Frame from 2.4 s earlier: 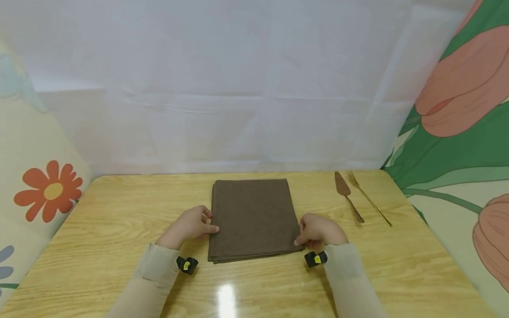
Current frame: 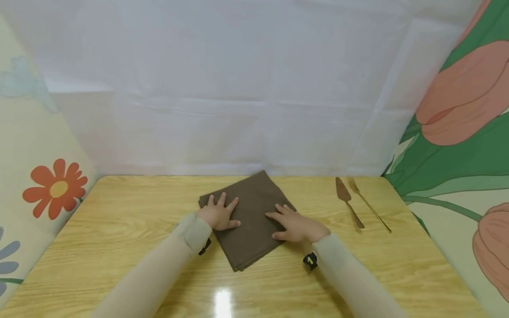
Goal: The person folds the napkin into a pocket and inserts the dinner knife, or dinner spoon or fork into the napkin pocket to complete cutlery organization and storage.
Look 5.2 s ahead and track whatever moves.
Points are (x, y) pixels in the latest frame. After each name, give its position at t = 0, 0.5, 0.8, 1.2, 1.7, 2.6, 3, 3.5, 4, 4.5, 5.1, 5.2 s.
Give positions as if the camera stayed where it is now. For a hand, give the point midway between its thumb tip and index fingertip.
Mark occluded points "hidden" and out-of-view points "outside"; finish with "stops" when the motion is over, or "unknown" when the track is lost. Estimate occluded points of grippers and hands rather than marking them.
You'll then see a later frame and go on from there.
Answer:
left hand: (223, 210) (221, 214) (220, 208) (218, 209) (214, 215) (215, 228) (208, 229) (200, 227) (198, 241) (198, 237) (199, 224) (199, 221)
right hand: (253, 223) (254, 219) (254, 222) (249, 226) (250, 218) (250, 208) (252, 210) (266, 219) (272, 237) (271, 233) stops

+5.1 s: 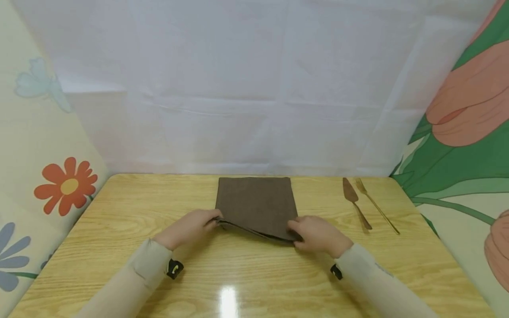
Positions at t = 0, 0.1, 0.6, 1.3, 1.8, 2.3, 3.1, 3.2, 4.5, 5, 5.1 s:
left hand: (205, 222) (205, 220) (203, 218) (201, 211) (202, 210) (202, 211) (203, 209) (202, 210) (231, 219) (236, 227) (236, 228)
right hand: (275, 234) (273, 234) (277, 224) (279, 209) (278, 207) (278, 206) (279, 206) (278, 206) (251, 210) (244, 222) (243, 223)

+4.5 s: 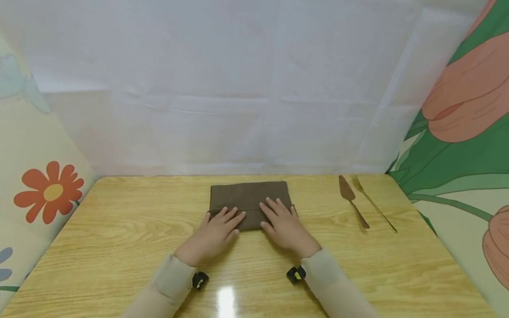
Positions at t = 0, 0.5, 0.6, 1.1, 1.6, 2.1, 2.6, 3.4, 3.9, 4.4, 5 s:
brown cloth napkin: (251, 207) (251, 208) (251, 208) (251, 209) (251, 209) (251, 209) (251, 208) (252, 207) (255, 218) stops
left hand: (226, 221) (230, 230) (230, 231) (220, 232) (199, 207) (196, 200) (198, 204) (201, 205) (198, 211) (198, 218) (207, 229)
right hand: (246, 212) (239, 225) (238, 225) (254, 225) (269, 204) (271, 198) (269, 201) (270, 202) (280, 203) (279, 207) (272, 219)

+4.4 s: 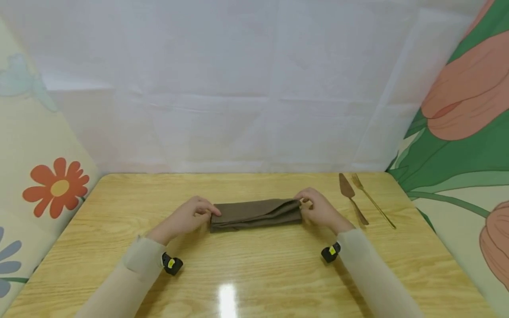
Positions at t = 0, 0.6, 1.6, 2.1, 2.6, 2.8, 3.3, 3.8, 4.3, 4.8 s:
left hand: (201, 214) (209, 225) (224, 212) (235, 215) (225, 216) (218, 213) (203, 222) (205, 214) (203, 213) (205, 218)
right hand: (280, 203) (272, 216) (255, 207) (247, 208) (257, 207) (261, 205) (241, 208) (216, 220) (217, 216) (216, 214)

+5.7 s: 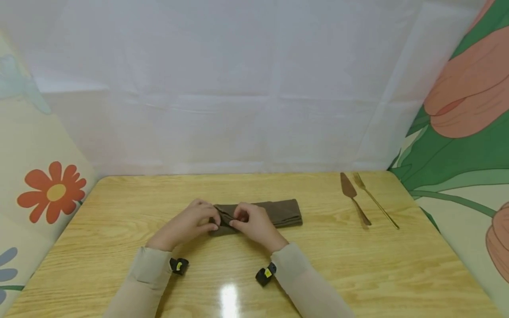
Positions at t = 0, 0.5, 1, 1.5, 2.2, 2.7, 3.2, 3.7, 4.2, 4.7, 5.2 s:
right hand: (216, 220) (217, 220) (215, 223) (215, 230) (216, 230) (214, 231) (212, 231) (213, 230) (212, 231) (207, 233) (207, 231)

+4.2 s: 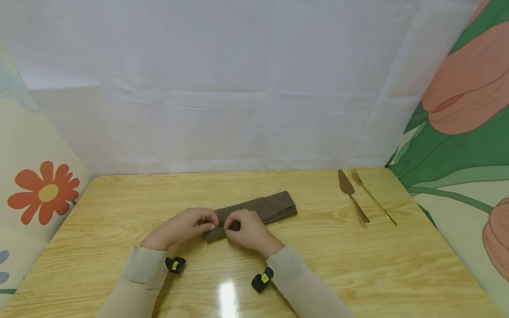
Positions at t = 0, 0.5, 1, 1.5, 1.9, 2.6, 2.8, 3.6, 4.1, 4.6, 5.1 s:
right hand: (209, 230) (204, 233) (204, 230) (207, 233) (208, 233) (208, 233) (209, 232) (213, 231) (213, 230) (235, 212) (264, 215)

